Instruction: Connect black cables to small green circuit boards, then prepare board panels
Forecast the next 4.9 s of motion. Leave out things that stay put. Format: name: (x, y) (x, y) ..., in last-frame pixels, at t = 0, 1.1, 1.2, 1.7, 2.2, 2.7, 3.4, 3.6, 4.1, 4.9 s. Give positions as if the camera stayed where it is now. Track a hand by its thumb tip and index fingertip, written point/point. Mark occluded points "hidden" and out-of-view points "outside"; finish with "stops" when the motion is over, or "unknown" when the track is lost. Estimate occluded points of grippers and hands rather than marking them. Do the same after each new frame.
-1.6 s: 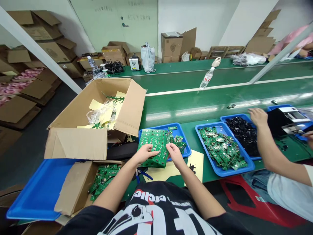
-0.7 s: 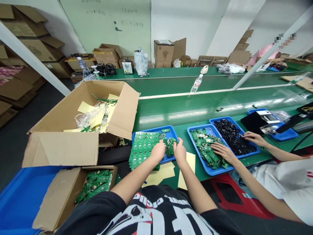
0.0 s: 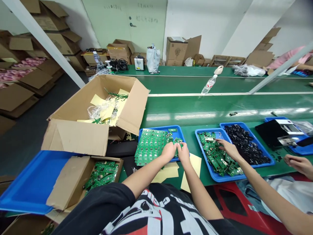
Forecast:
green circuit board panel with red components: (150, 145) (151, 147) (151, 144) (169, 152) (174, 160) (174, 163) (164, 148) (164, 148) (174, 150) (168, 148)
left hand: (177, 147)/(174, 146) (143, 156)/(141, 164) (141, 155)/(141, 161) (140, 153)/(146, 150) (146, 158)/(149, 146) (151, 160)/(158, 155) (160, 148)/(156, 144) (159, 147)/(156, 145) (155, 150)/(151, 145) (173, 149)/(169, 143)
right hand: (220, 143)/(220, 142) (159, 155)/(161, 160) (162, 153)/(162, 155) (187, 149)/(178, 137) (199, 151)/(180, 138) unknown

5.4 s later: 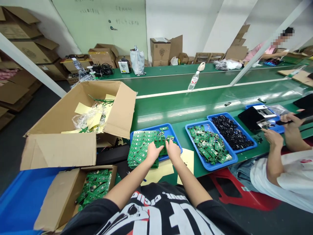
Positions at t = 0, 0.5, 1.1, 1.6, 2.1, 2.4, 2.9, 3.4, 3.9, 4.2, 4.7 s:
green half panel with red components: hidden hidden hidden hidden hidden hidden (146, 151) (147, 149) (158, 159) (159, 159) (157, 150)
left hand: (165, 147)/(162, 144) (163, 140)/(165, 141) (167, 146)/(166, 146) (163, 141)/(165, 145) (162, 142)/(162, 147) (166, 142)/(165, 145) (147, 164)/(142, 149) (130, 151)/(151, 153) (132, 162)/(168, 169) (134, 161)/(170, 167) (157, 167)/(146, 136)
right hand: (167, 142)/(168, 144) (168, 139)/(165, 146) (166, 144)/(166, 145) (168, 141)/(166, 146) (164, 143)/(165, 148) (167, 143)/(167, 147) (166, 147)/(166, 147) (164, 145)/(160, 146) (176, 150)/(170, 151) (177, 150)/(172, 153) (168, 145)/(166, 147)

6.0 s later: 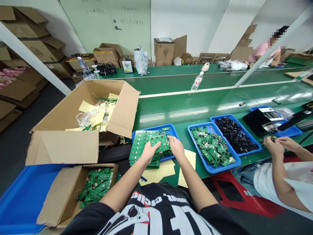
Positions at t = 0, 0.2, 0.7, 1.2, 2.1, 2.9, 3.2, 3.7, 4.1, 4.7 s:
green half panel with red components: (160, 144) (160, 145) (163, 144) (165, 137) hidden hidden hidden hidden hidden hidden
large green circuit board panel: (143, 146) (143, 146) (143, 146) (143, 146) (145, 148) (137, 167) (100, 202) outside hidden hidden
blue-handled cutting pliers: (143, 178) (143, 178) (143, 178) (143, 178) (143, 178) (143, 178) (140, 183) (136, 190) (126, 203) outside
left hand: (162, 141)/(159, 141) (162, 140)/(161, 141) (162, 138)/(161, 141) (165, 141)/(162, 140) (139, 148)/(136, 145) (130, 165)/(124, 162) (104, 208)/(105, 200) outside outside unknown
right hand: (169, 137)/(168, 139) (163, 141)/(163, 145) (167, 139)/(168, 144) (166, 140)/(166, 143) (153, 152)/(157, 148) (158, 165)/(159, 155) (141, 184)/(139, 181) (140, 197)/(142, 180) (123, 205)/(127, 195) outside

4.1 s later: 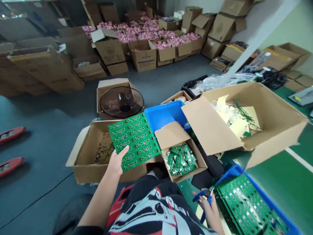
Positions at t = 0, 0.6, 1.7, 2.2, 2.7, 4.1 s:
large green circuit board panel: (134, 142) (103, 148) (93, 153) (96, 152) (94, 152) (97, 156)
blue-handled cutting pliers: (205, 198) (144, 155) (135, 153) (132, 149) (131, 148) (131, 140)
left hand: (131, 147)/(128, 142) (101, 155)/(100, 151) (94, 156)/(93, 153) (96, 157)/(96, 154) (96, 158)/(95, 155) (97, 161)/(98, 158)
right hand: (199, 193)/(200, 188) (139, 155)/(138, 157) (129, 152)/(131, 156) (127, 146)/(134, 154) (124, 145)/(127, 152) (125, 136)/(130, 143)

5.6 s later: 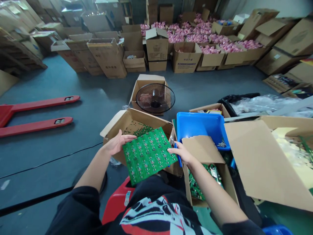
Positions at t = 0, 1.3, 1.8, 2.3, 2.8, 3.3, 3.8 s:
large green circuit board panel: (150, 155) (143, 149) (144, 146) (141, 141) (138, 140) stops
blue-handled cutting pliers: (176, 149) (166, 147) (161, 139) (164, 145) (158, 142) (160, 145) (160, 141)
left hand: (123, 129)/(127, 130) (140, 151)/(139, 144) (143, 148)/(140, 144) (138, 143)/(134, 138) (136, 142)/(132, 138) stops
right hand: (167, 151)/(167, 148) (163, 138)/(161, 147) (158, 135)/(159, 144) (160, 138)/(161, 149) (155, 138)/(155, 146) (155, 137)/(156, 148) (156, 135)/(155, 144)

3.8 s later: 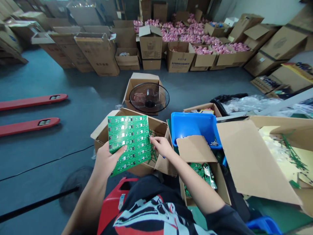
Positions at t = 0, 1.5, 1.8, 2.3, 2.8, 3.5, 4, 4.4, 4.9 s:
large green circuit board panel: (129, 144) (124, 141) (124, 140) (122, 138) (120, 140) (109, 139) (109, 140) (96, 138) (102, 138)
blue-handled cutting pliers: (154, 143) (158, 150) (157, 150) (156, 151) (147, 147) (148, 154) (148, 153) (145, 145) (150, 151)
left hand: (127, 146)/(123, 142) (122, 144)/(116, 136) (122, 145)/(117, 136) (121, 143)/(115, 135) (118, 142)/(114, 139) (108, 144)/(101, 138) (110, 144)/(102, 139) (101, 144)/(92, 142) (107, 143)/(96, 138)
right hand: (150, 138)/(150, 147) (152, 147)/(155, 156) (152, 147)/(154, 156) (151, 145)/(153, 154) (142, 144)/(145, 150) (143, 148)/(144, 159) (141, 146)/(146, 158) (140, 142)/(144, 154) (144, 145)/(143, 152)

